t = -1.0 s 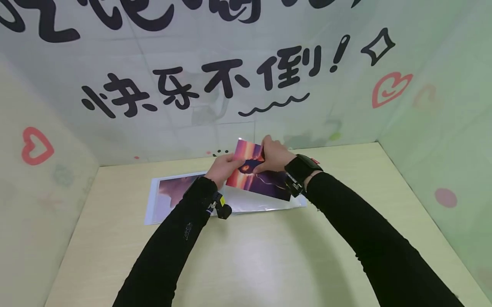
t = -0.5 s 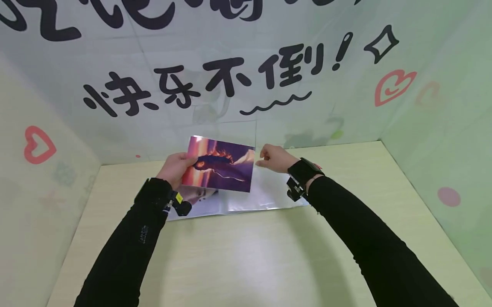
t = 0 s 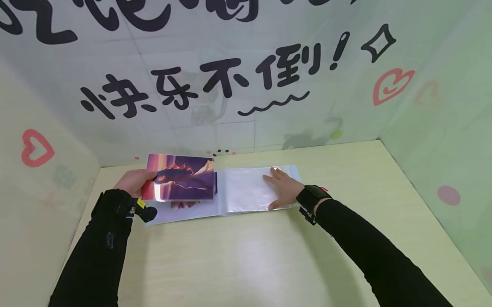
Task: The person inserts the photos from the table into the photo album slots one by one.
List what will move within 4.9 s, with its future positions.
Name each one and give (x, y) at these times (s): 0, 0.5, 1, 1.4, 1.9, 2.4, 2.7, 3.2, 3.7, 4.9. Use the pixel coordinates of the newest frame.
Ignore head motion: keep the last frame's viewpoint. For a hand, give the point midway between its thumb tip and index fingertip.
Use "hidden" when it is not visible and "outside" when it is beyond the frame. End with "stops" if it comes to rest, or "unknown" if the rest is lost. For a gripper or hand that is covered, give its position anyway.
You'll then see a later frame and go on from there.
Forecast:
sunset portrait photo: (179, 177) (186, 188) (197, 189) (211, 188) (186, 187) (181, 187) (190, 188) (196, 190) (203, 190) (223, 189)
left hand: (157, 171) (164, 184) (176, 183) (186, 182) (163, 183) (160, 183) (167, 183) (172, 184) (181, 185) (190, 170)

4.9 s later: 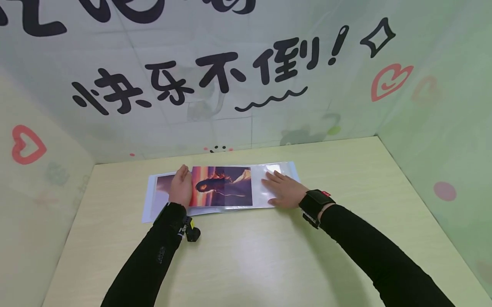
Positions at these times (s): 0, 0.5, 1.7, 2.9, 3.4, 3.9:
sunset portrait photo: (221, 186) (233, 186) (252, 186) stops
left hand: (187, 168) (199, 169) (225, 168) (168, 197) (135, 181) (166, 153)

